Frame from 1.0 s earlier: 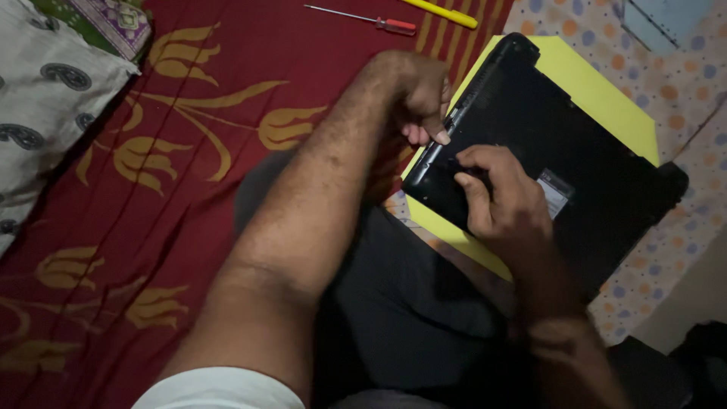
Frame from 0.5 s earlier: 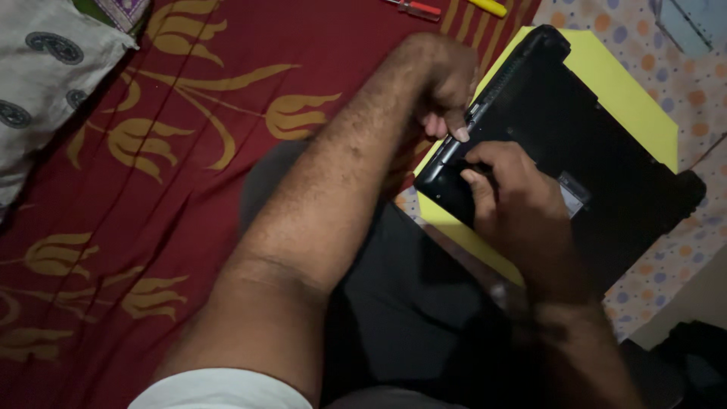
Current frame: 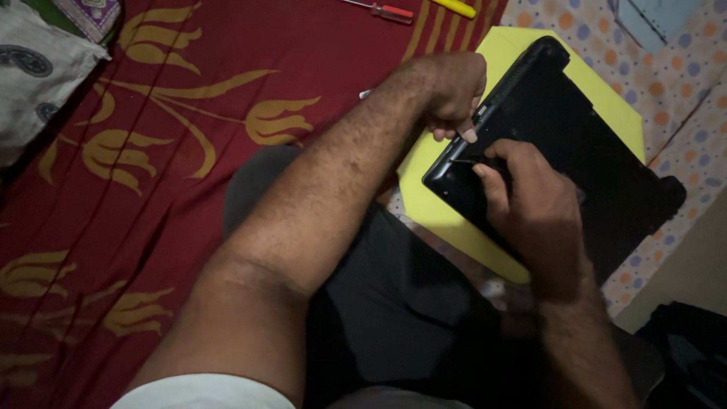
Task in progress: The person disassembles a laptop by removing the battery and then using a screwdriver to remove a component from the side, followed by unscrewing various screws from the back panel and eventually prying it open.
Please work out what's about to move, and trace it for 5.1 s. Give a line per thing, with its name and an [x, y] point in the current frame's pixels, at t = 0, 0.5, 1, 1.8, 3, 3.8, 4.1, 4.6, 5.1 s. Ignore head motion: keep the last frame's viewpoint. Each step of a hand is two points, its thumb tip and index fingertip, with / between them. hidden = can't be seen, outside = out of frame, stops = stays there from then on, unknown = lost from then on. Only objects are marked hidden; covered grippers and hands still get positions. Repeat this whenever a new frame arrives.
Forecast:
black-handled screwdriver: [491, 164] [478, 160] [468, 163] [469, 161] [471, 159] [469, 156] [467, 157] [470, 162] [472, 161]
left hand: [473, 133]/[458, 127] [468, 129]/[457, 124] [466, 105]/[461, 113] [466, 128]/[455, 121] stops
right hand: [476, 165]/[490, 154] [461, 163]/[490, 165] [450, 156]/[458, 141] [456, 168]/[465, 147] [454, 159]/[462, 141] [459, 161]/[464, 136] [463, 158]/[466, 138] [465, 170]/[471, 151] [471, 164]/[467, 149]

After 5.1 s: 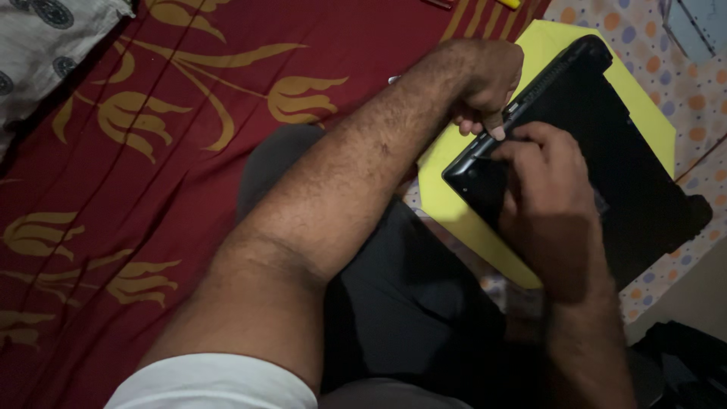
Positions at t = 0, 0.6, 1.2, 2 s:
black laptop: [578, 170] [583, 170] [596, 186] [596, 186]
black-handled screwdriver: [505, 161] [618, 236] [573, 219] [560, 37]
left hand: [500, 129]/[489, 118] [506, 126]/[491, 119] [568, 167]/[561, 157] [518, 56]/[520, 30]
right hand: [503, 164]/[502, 148] [639, 247]/[649, 247] [567, 228]/[596, 218] [568, 212]/[595, 201]

